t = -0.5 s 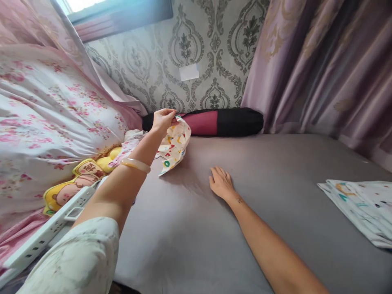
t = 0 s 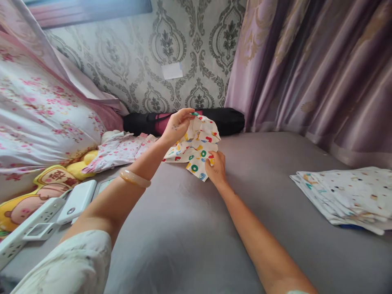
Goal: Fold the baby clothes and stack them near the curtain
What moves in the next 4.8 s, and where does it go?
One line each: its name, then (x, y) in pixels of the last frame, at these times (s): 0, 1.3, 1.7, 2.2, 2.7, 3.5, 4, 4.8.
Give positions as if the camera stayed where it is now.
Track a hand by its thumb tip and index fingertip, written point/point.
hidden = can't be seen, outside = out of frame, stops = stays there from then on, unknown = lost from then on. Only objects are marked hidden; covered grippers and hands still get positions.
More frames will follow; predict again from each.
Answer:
white baby shirt with colorful letter print: (196, 147) (238, 136) (205, 168) (204, 169) (213, 133) (207, 125) (211, 129) (210, 159)
left hand: (191, 121)/(196, 112) (176, 101)/(176, 107) (182, 123)/(181, 125) (181, 123)/(182, 125) (177, 97)/(178, 101) (181, 91)/(184, 95) (174, 87)/(179, 87) (112, 39)/(124, 40)
right hand: (209, 160)/(208, 153) (262, 49)/(259, 46) (244, 113)/(249, 120) (243, 120)/(240, 126) (253, 87)/(250, 95) (254, 83)/(249, 90) (256, 85)/(248, 88) (324, 38)/(296, 52)

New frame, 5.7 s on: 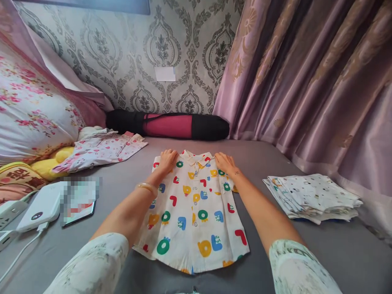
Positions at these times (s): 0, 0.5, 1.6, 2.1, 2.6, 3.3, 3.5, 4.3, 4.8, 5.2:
white baby shirt with colorful letter print: (194, 208) (193, 196) (193, 192) (193, 190) stops
left hand: (177, 155)/(177, 157) (179, 152)/(178, 154) (184, 151)/(184, 152) (182, 151)/(179, 153) (163, 153)/(160, 156) unknown
right hand: (217, 158)/(214, 159) (215, 156)/(213, 158) (207, 152)/(207, 154) (208, 152)/(209, 154) (226, 160)/(229, 161) (234, 161)/(234, 162) (235, 160)/(233, 162) (237, 163)/(239, 164) (208, 163)/(210, 157) (201, 158)/(205, 153)

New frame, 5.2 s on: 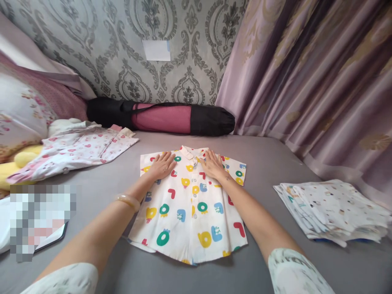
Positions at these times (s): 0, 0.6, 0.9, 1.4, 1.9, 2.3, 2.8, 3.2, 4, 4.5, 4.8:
left hand: (176, 162)/(174, 155) (171, 160)/(172, 154) (154, 173)/(153, 173) (148, 207)/(141, 212) (148, 221)/(135, 225) (147, 223)/(132, 226) (146, 221)/(142, 194) (148, 223)/(151, 207) (145, 216)/(146, 210) (142, 214)/(145, 208) (140, 214)/(144, 208)
right hand: (201, 159)/(206, 152) (212, 157)/(212, 150) (237, 186)/(234, 190) (236, 213)/(246, 227) (234, 227)/(251, 237) (238, 228)/(253, 238) (235, 209)/(245, 220) (205, 179)/(206, 168) (206, 268)/(197, 230) (173, 191)/(169, 180) (170, 168)/(174, 159)

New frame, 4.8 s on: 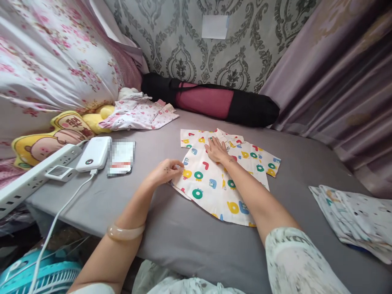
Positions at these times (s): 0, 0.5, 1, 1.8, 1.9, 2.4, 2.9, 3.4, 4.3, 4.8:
left hand: (185, 172)/(185, 170) (177, 168)/(176, 168) (171, 159)/(172, 159) (185, 171)/(185, 168) (187, 170)/(185, 169) (214, 160)/(213, 159) (243, 150)/(250, 150) (246, 150)/(252, 147) (280, 168)/(276, 165) unknown
right hand: (206, 145)/(209, 138) (180, 167)/(184, 155) (175, 188)/(167, 177) (187, 229)/(177, 208) (206, 213)/(193, 197) (251, 191)/(250, 178) (260, 204)/(257, 188) (260, 204)/(257, 192) (268, 200)/(267, 206) (267, 204)/(264, 204)

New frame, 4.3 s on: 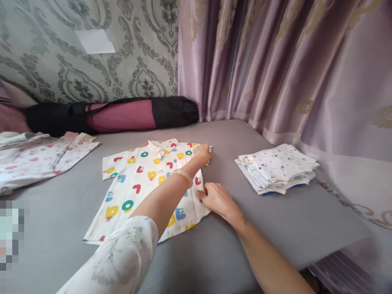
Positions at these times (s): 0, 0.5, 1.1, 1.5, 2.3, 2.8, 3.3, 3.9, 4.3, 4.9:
white baby shirt with colorful letter print: (153, 188) (150, 188) (146, 189) (148, 190) (148, 189) (142, 191) stops
right hand: (201, 191)/(204, 196) (198, 196)/(197, 197) (187, 201)/(185, 201) (187, 209)/(181, 210) (188, 184)/(184, 184) (166, 158)/(171, 151) (165, 155)/(171, 148) (164, 149)/(172, 142) (161, 146)/(169, 140) (155, 150)/(161, 143)

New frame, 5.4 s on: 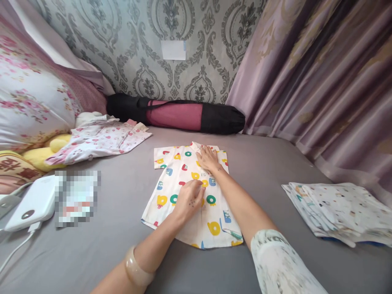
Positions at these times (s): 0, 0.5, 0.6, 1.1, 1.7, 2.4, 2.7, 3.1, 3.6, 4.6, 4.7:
left hand: (204, 187)/(205, 186) (203, 188)/(204, 188) (203, 188)/(204, 188) (203, 190)/(204, 190) (202, 192)/(204, 190) (191, 188)/(191, 185) (185, 194)/(186, 191) (174, 190)/(176, 188) (158, 188)/(154, 191) (161, 190)/(162, 191) (163, 191)/(164, 191)
right hand: (197, 153)/(200, 147) (191, 152)/(192, 145) (193, 149)/(194, 143) unknown

